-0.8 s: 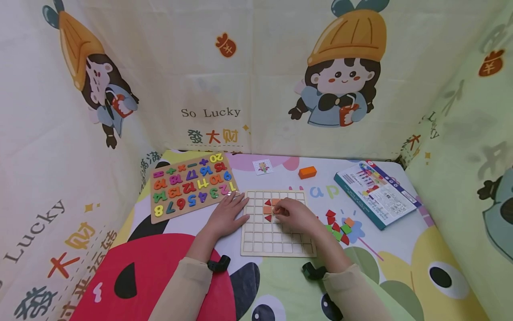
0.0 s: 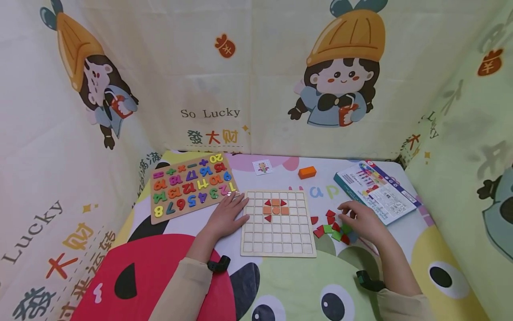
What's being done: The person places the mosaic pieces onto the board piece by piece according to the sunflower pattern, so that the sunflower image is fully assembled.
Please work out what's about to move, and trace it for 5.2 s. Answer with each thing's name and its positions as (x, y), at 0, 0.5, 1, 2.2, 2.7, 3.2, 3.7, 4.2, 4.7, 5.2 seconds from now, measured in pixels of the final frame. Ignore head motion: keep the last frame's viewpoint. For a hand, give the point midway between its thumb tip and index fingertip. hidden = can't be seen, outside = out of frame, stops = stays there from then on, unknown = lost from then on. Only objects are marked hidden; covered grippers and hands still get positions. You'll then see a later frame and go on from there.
orange square tile: (350, 222) (350, 222) (350, 222) (315, 211) (286, 213) (277, 217) stops
right hand: (340, 215) (350, 224) (351, 223) (316, 214) (286, 215) (277, 220) (275, 221) (304, 211) (326, 226) (323, 228)

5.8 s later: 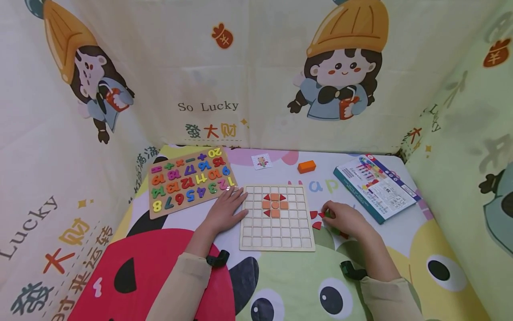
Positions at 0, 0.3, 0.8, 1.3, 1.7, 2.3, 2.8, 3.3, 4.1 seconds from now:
red triangle tile: (321, 215) (321, 214) (310, 210) (293, 209) (285, 211) stops
right hand: (323, 219) (323, 217) (312, 213) (294, 213) (285, 215) (283, 217) (289, 212) (321, 207) (339, 213)

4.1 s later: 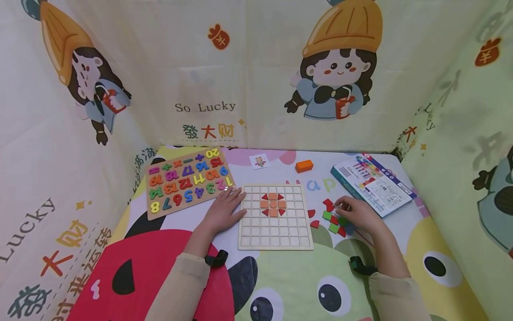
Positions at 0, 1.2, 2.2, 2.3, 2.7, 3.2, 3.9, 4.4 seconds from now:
green square tile: (327, 216) (327, 213) (277, 220) (276, 221) (274, 221) (273, 220) (273, 218) (274, 214)
right hand: (337, 211) (329, 218) (279, 223) (277, 224) (275, 225) (274, 224) (275, 221) (275, 218)

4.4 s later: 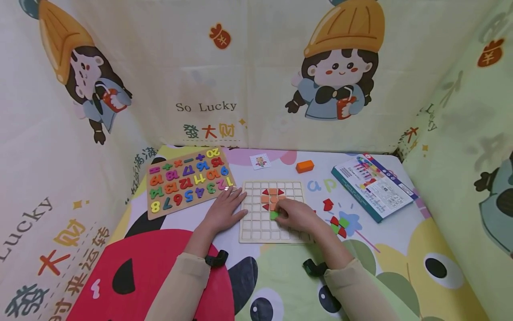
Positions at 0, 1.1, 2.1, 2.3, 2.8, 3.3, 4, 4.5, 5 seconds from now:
green square tile: (344, 223) (344, 223) (343, 222) (344, 222) (330, 213) (296, 211) (276, 220) stops
right hand: (276, 219) (340, 216) (347, 224) (348, 224) (334, 216) (299, 214) (278, 223) (276, 226) (276, 227)

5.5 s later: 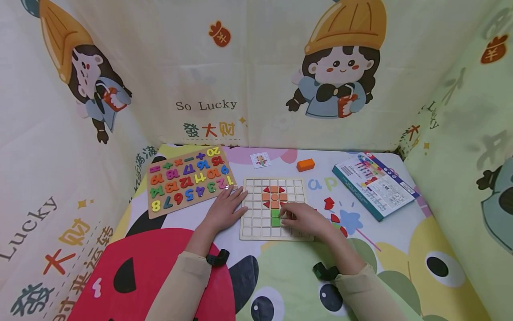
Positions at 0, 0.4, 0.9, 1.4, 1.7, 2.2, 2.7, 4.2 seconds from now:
green square tile: (335, 227) (335, 227) (335, 227) (335, 227) (332, 225) (332, 225) (317, 219) (276, 230)
right hand: (281, 222) (311, 215) (344, 231) (341, 219) (338, 227) (336, 228) (321, 224) (279, 235)

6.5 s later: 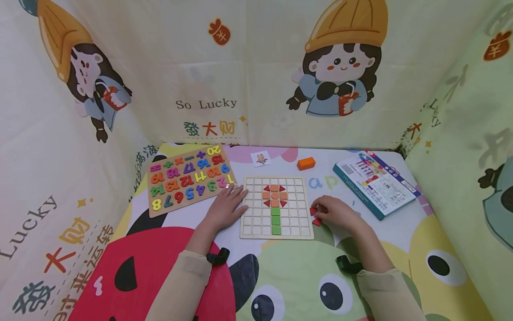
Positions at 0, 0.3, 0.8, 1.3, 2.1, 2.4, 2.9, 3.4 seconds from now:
red quarter-circle tile: (313, 211) (314, 211) (310, 211) (289, 217) (285, 220) stops
right hand: (314, 214) (315, 215) (310, 215) (289, 222) (284, 224) (283, 224) (303, 216) (321, 219)

